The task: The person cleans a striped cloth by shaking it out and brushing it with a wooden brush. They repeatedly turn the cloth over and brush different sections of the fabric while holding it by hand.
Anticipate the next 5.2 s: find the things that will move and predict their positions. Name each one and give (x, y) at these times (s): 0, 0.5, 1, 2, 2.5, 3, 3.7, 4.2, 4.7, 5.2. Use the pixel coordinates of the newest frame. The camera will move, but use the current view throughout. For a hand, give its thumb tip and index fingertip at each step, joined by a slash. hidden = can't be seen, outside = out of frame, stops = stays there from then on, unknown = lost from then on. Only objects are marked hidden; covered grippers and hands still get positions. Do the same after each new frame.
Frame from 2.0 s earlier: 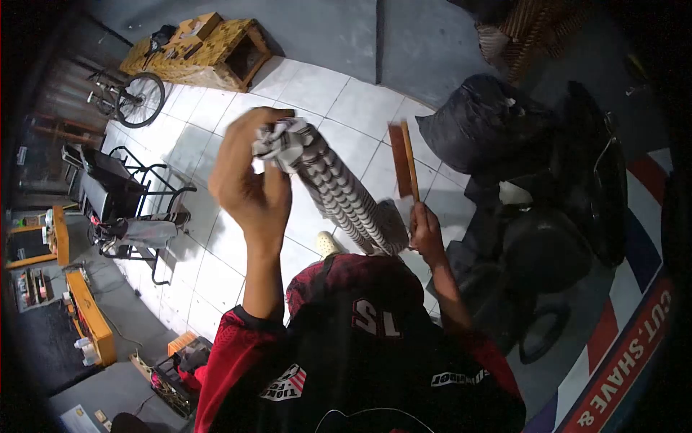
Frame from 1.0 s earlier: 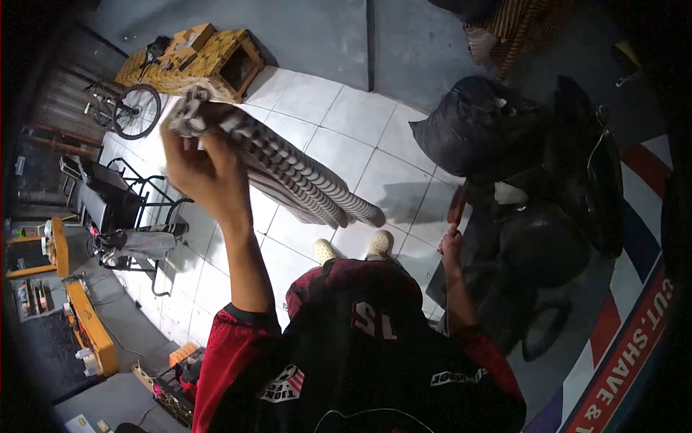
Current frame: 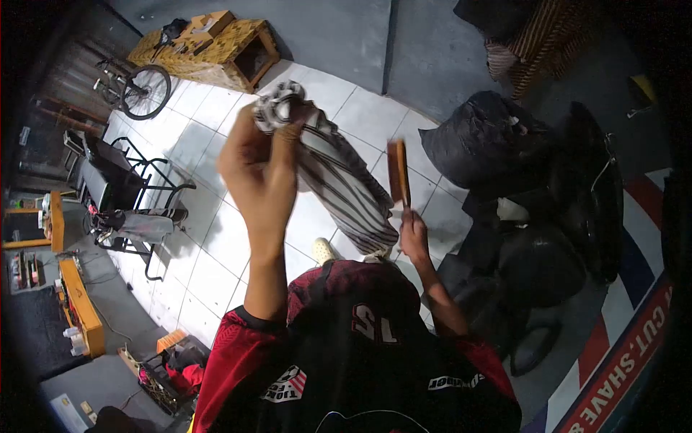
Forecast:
white cloth with dark stripes: (335, 173) (316, 160) (337, 147) (342, 158) (371, 172) (362, 180) (365, 178) (376, 184) (334, 180) (323, 193)
wooden brush with brown bristles: (399, 175) (378, 236) (370, 134) (359, 187) (435, 150) (398, 230) (389, 254) (401, 243) (419, 238) (382, 242)
left hand: (294, 118)/(288, 104) (258, 94)/(260, 77) (323, 114)/(321, 89) (314, 77)/(313, 75) (371, 122)/(357, 99) (326, 101)/(316, 94) (302, 66)/(321, 64) (343, 118)/(339, 103) (288, 102)/(282, 94) (319, 127)/(310, 131)
right hand: (408, 210)/(402, 221) (383, 244)/(389, 241) (375, 197)/(364, 219) (364, 225)/(368, 223) (416, 211)/(403, 219) (398, 241)/(401, 240) (394, 248)/(396, 246) (426, 252)/(435, 245) (436, 237)/(439, 238) (424, 240)/(432, 232)

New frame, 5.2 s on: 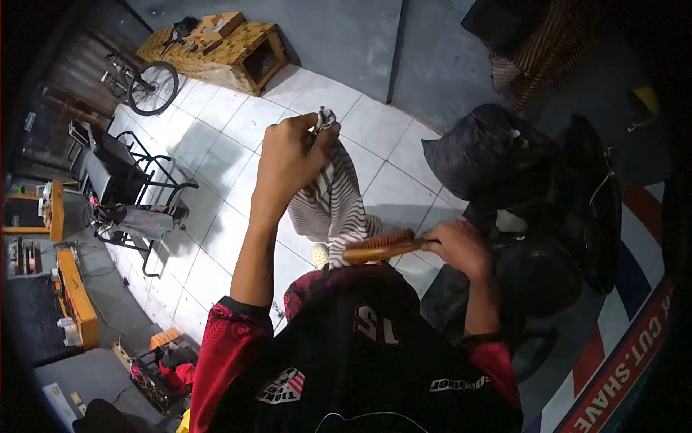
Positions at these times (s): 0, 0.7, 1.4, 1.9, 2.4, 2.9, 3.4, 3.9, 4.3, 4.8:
white cloth with dark stripes: (331, 195) (274, 160) (283, 131) (326, 162) (271, 143) (325, 183) (301, 188) (252, 171) (275, 162) (313, 168)
wooden brush with brown bristles: (384, 247) (373, 215) (345, 188) (297, 246) (366, 255) (331, 205) (326, 252) (360, 223) (353, 241) (365, 233)
left hand: (330, 131)/(320, 134) (211, 86)/(234, 85) (198, 86)/(226, 77) (279, 95)/(284, 90) (174, 91)/(190, 83) (336, 146)/(345, 158) (299, 122)/(309, 133) (177, 105)/(201, 110) (254, 95)/(273, 101) (306, 101)/(323, 107)
right hand: (425, 246)/(433, 238) (383, 220)/(393, 221) (366, 206)/(374, 205) (343, 253)/(345, 239) (377, 256)/(386, 254) (369, 208)/(379, 193) (355, 250)/(362, 231) (381, 223)/(391, 222) (380, 242)/(390, 241) (372, 253)/(373, 247)

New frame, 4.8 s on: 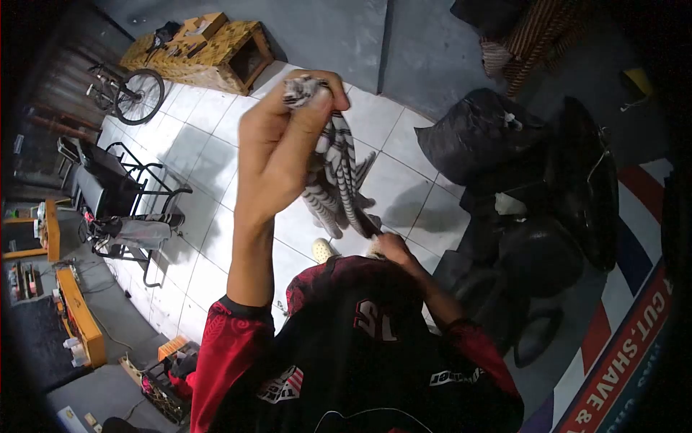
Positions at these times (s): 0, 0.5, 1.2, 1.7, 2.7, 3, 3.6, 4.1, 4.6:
white cloth with dark stripes: (335, 165) (367, 206) (336, 191) (300, 189) (335, 211) (347, 208) (349, 212) (339, 222) (334, 159)
wooden brush with brown bristles: (368, 225) (382, 152) (378, 168) (385, 240) (374, 177) (373, 149) (379, 137) (375, 164) (510, 96)
left hand: (325, 94)/(342, 99) (362, 169)/(369, 171) (287, 128)/(305, 129) (207, 130)/(225, 126) (306, 161)/(310, 154) (350, 185)/(342, 188) (338, 206)/(323, 196) (278, 210)/(279, 193) (242, 149)/(225, 123)
right hand: (377, 245)/(377, 239) (401, 194)/(391, 207) (403, 200)/(399, 213) (389, 242)/(401, 243) (377, 210)/(384, 218) (335, 227)/(356, 200) (383, 195)/(387, 193) (393, 228)/(405, 202) (470, 149)/(480, 142)

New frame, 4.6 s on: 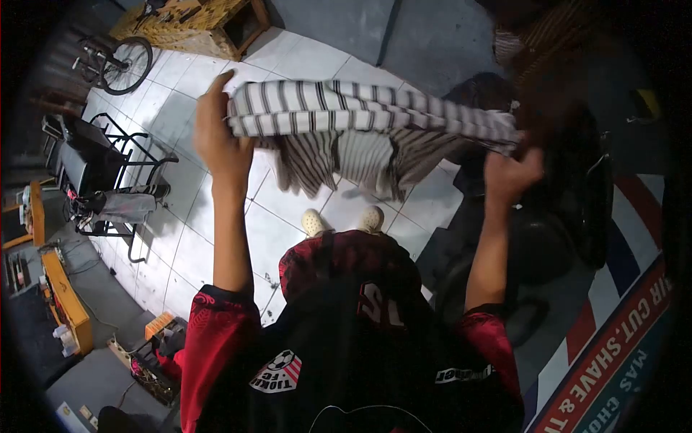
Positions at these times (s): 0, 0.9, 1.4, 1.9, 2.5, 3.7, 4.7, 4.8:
white cloth with dark stripes: (362, 128) (364, 146) (350, 192) (333, 191) (341, 186) (386, 185) (345, 196) (348, 200)
wooden brush with brown bristles: (546, 92) (559, 187) (412, 131) (379, 222) (427, 114) (458, 130) (348, 151) (348, 157)
left hand: (251, 109)/(234, 76) (263, 144)/(246, 113) (273, 175)/(276, 146) (292, 248)/(286, 251) (290, 162)/(270, 139) (340, 180)/(344, 174) (353, 245)/(361, 217) (338, 251)/(348, 216)
right hand: (499, 136)/(510, 130) (484, 158)/(496, 148) (436, 180)/(440, 176) (402, 244)/(402, 238) (388, 182)/(404, 200) (431, 178)/(436, 183) (361, 205)/(383, 187) (364, 204)/(385, 186)

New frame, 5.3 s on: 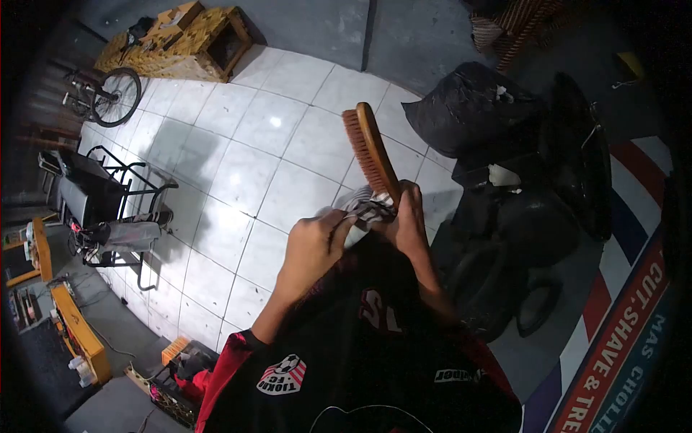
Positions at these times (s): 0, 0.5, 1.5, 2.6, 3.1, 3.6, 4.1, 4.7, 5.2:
white cloth with dark stripes: (362, 209) (344, 196) (358, 216) (357, 152) (350, 199) (356, 207) (318, 227) (331, 196) (352, 201)
wooden brush with brown bristles: (371, 152) (387, 139) (348, 189) (574, 92) (417, 215) (481, 110) (355, 148) (459, 124) (559, 160)
left hand: (349, 226)/(345, 219) (368, 242)/(361, 208) (349, 239)/(357, 203) (233, 114)/(212, 90) (282, 270)/(285, 258) (310, 210)/(330, 189) (289, 245)/(299, 218) (200, 219)/(199, 193) (194, 220)/(200, 200)
right hand: (371, 219)/(394, 184) (367, 204)/(393, 182) (376, 231)/(377, 204) (508, 130)/(506, 94) (445, 252)/(436, 249) (440, 163)/(454, 140) (370, 201)/(363, 186) (470, 197)/(464, 184) (508, 209)/(505, 189)

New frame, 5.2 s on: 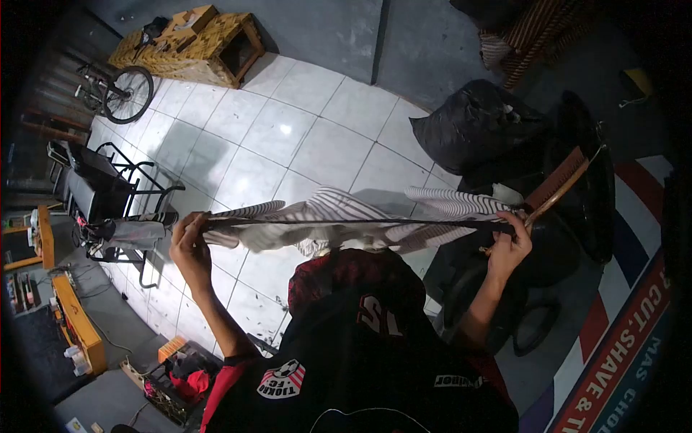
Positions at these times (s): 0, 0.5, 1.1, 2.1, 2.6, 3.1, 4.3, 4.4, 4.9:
white cloth with dark stripes: (346, 224) (350, 217) (378, 205) (344, 225) (340, 219) (348, 214) (365, 215) (374, 211) (399, 204)
wooden brush with brown bristles: (557, 186) (390, 123) (405, 136) (368, 215) (369, 211) (374, 201) (389, 195) (394, 189) (359, 168)
left hand: (197, 231)/(203, 213) (353, 240)/(393, 190) (367, 219)/(394, 188) (336, 215)/(338, 229) (352, 240)/(356, 233) (338, 210)/(345, 211) (356, 195)/(356, 195) (356, 188)/(359, 191) (370, 158)/(383, 140)
right hand: (503, 235)/(501, 215) (424, 219)/(412, 203) (381, 207)/(389, 179) (379, 252)/(367, 243) (374, 250)/(370, 238) (379, 244)/(373, 227) (392, 230)/(409, 203) (400, 222)/(404, 211) (377, 218)/(377, 215)

